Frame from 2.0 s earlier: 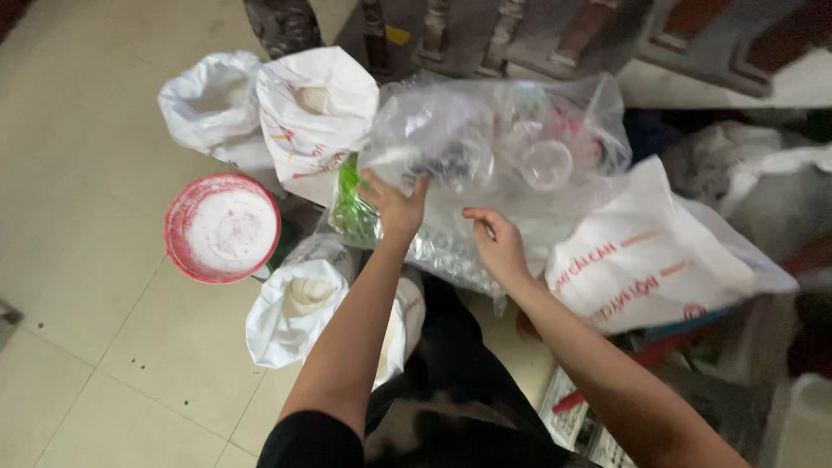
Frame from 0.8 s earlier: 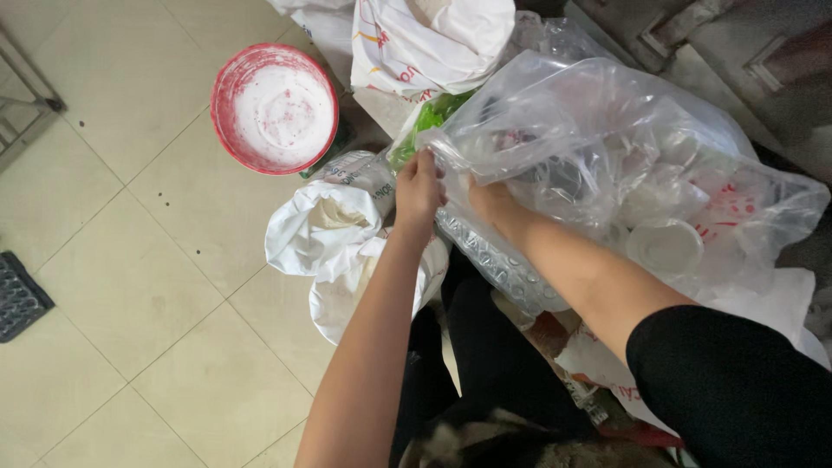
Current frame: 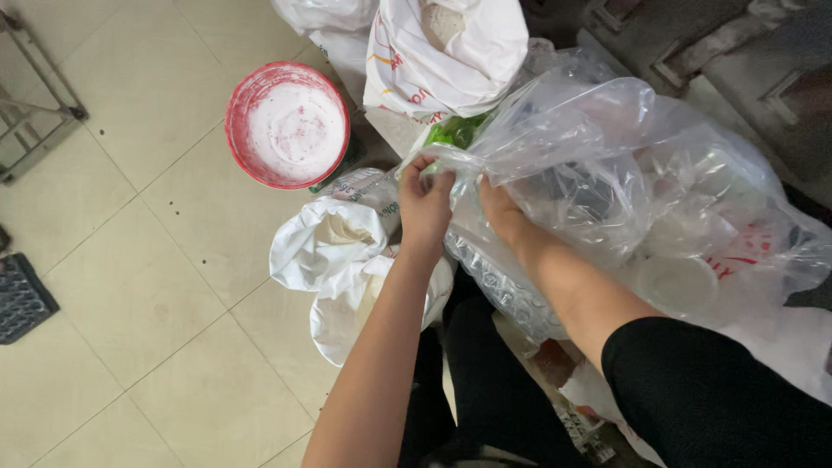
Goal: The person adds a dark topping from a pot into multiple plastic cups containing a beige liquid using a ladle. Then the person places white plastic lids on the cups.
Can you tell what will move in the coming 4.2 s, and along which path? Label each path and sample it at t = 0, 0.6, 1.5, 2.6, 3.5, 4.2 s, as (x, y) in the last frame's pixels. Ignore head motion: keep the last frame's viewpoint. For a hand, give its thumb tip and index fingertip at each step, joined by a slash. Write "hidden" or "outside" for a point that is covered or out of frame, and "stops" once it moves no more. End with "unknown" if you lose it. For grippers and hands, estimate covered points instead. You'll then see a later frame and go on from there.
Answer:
large clear plastic bag: (637, 189) (614, 196) (821, 218) hidden hidden hidden
pack of round white paper liners: hidden (484, 219) outside outside outside outside
left hand: (451, 170)/(439, 159) (421, 179)/(404, 165) outside outside outside outside
right hand: (482, 175)/(486, 173) (496, 231)/(498, 210) outside outside outside outside

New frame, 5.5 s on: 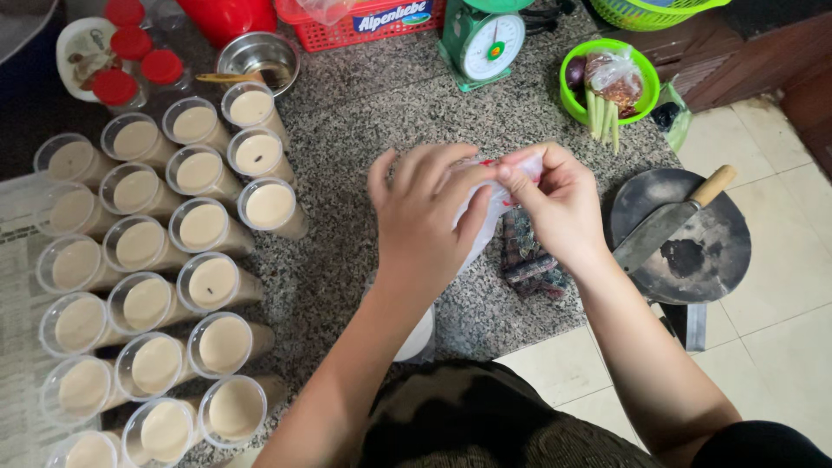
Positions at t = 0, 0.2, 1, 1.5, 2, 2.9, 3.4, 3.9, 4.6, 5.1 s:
red-printed plastic sleeve of lids: (484, 208) (483, 217) (461, 198) (444, 194) (455, 197) (446, 211) (432, 215) (436, 206) (439, 197) (404, 205)
left hand: (483, 190)/(477, 168) (487, 177)/(485, 165) (397, 159)/(405, 155) (342, 150)/(354, 146) (447, 195)/(408, 193) (411, 199)/(423, 190) (404, 224)/(399, 212) (425, 240)/(399, 199) (428, 252)/(389, 207) (318, 324)/(317, 308)
right hand: (504, 172)/(505, 165) (505, 177)/(503, 167) (558, 132)/(550, 137) (553, 151)/(546, 159) (500, 213)/(494, 180) (466, 253)/(461, 179) (452, 250)/(457, 193) (465, 228)/(460, 202) (475, 170)/(485, 162) (485, 133)/(487, 140)

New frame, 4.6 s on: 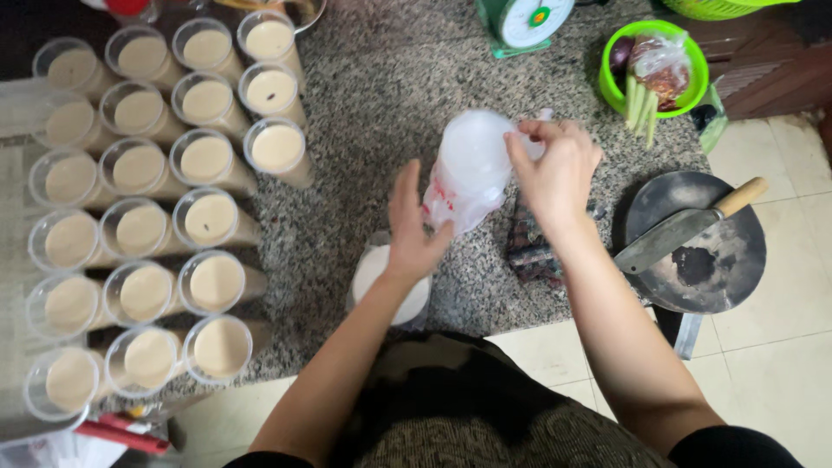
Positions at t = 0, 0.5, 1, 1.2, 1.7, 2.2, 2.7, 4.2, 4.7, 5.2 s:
pack of round white paper liners: (390, 281) (390, 281) (366, 279) (371, 279) (367, 276) (375, 298) stops
red-printed plastic sleeve of lids: (471, 169) (477, 214) stops
plastic cup of beige liquid: (221, 347) (221, 347) (221, 347) (221, 347) (221, 347) (221, 347) (221, 347) (221, 347) (221, 347) (117, 412)
clear round plastic lid: hidden (496, 110) (411, 246) (437, 256) (446, 256) (424, 268) (320, 308) (217, 345) (233, 335) (230, 342)
round white paper liner: hidden hidden hidden hidden (366, 269) (305, 274) (260, 313) (230, 338) (237, 334) (241, 334)
left hand: (446, 219)/(411, 166) (322, 275)/(323, 259) (374, 242)/(371, 240) (374, 252)/(374, 244) (369, 229)/(372, 228) (260, 284)/(266, 277) (228, 343)/(242, 340) (226, 352)/(252, 350) (231, 352)/(250, 348) (240, 348)/(262, 349)
right hand: (512, 138)/(526, 130) (533, 98)/(532, 105) (432, 227)/(442, 213) (451, 242)/(460, 238) (465, 240)/(466, 246) (435, 268)/(416, 274) (323, 318)/(320, 279) (235, 376)/(195, 332) (251, 373)/(208, 336) (246, 386)/(205, 342)

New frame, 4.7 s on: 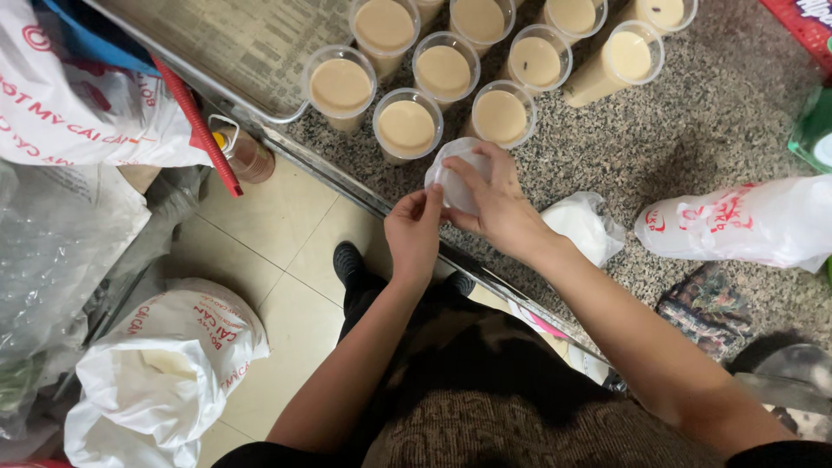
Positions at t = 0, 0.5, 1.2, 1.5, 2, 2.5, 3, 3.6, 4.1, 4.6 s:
plastic cup of beige liquid: (460, 179) (460, 183) (463, 192) (461, 190) (505, 191) (519, 184) outside outside outside outside
clear round plastic lid: (463, 174) (464, 179) (467, 188) (465, 186) (516, 187) (524, 182) outside outside outside outside
round white paper liner: (456, 175) (457, 177) (462, 189) (459, 187) (517, 189) (525, 184) outside outside outside outside
left hand: (436, 188)/(441, 195) (433, 189)/(442, 202) (436, 192)/(443, 207) (433, 193)/(440, 206) (517, 224)/(512, 155) (509, 224)/(520, 141) (521, 25)/outside outside outside (599, 114)/(630, 66)
right hand: (449, 218)/(447, 161) (444, 226)/(446, 164) (444, 224)/(448, 169) (448, 227)/(451, 160) (519, 228)/(531, 199) (588, 197)/(584, 182) (679, 66)/(674, 49) (576, 30)/(570, 23) (548, 69)/(545, 62) (679, 146)/(676, 134)

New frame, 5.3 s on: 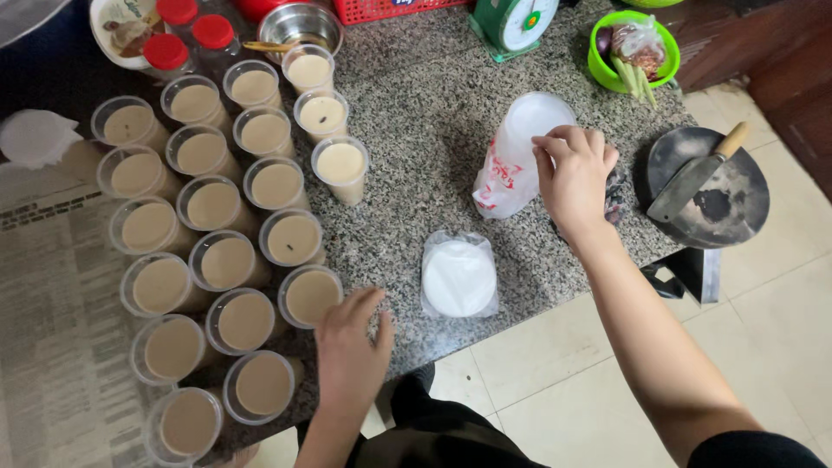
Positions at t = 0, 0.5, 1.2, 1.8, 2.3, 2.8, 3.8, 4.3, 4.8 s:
clear round plastic lid: (539, 120) (525, 116) (586, 209) (548, 257) (422, 330) (384, 332) (340, 280) (327, 297) (329, 290)
round white paper liner: hidden hidden hidden (476, 222) (321, 284) (329, 281) (328, 289) (325, 300) (332, 286)
left hand: (386, 314)/(379, 291) (438, 298)/(437, 293) (450, 253)/(445, 243) (456, 220)/(453, 217) (281, 287)/(278, 284) (285, 283)/(283, 278) (298, 289)/(275, 270) (311, 292)/(291, 273) (307, 296)/(297, 274)
right hand: (536, 150)/(535, 145) (527, 144)/(536, 141) (598, 242)/(600, 243) (578, 270)/(578, 268) (408, 284)/(397, 286) (365, 285)/(359, 285) (355, 271)/(354, 247) (326, 315)/(323, 269) (314, 324)/(314, 274)

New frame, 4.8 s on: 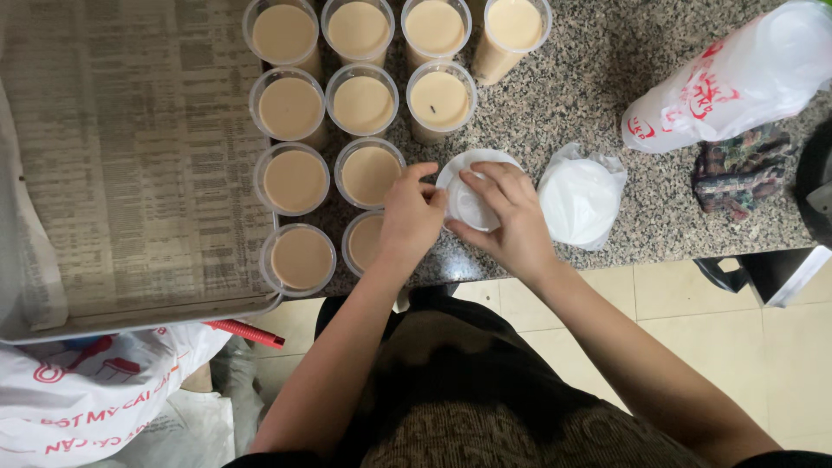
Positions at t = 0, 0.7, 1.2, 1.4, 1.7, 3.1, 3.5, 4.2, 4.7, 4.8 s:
plastic cup of beige liquid: (473, 195) (470, 201) (471, 192) (473, 197) (475, 199) (495, 172) (229, 23) outside outside outside
clear round plastic lid: (476, 194) (474, 198) (475, 190) (476, 195) (476, 196) (495, 166) (232, 16) outside outside outside
round white paper liner: (473, 189) (468, 198) (469, 187) (471, 194) (473, 196) (498, 167) (236, 19) outside outside outside
left hand: (442, 193)/(432, 167) (446, 193)/(433, 170) (451, 188)/(437, 170) (453, 188)/(442, 171) (452, 188)/(446, 175) (503, 214)/(477, 96) (273, 60)/outside outside outside outside
right hand: (452, 226)/(464, 172) (456, 218)/(466, 171) (455, 218)/(461, 175) (458, 219)/(461, 178) (461, 220)/(463, 179) (579, 192)/(596, 166) (434, 151)/(437, 128) (397, 138)/(400, 118) (392, 141)/(390, 120) (399, 146)/(397, 123)

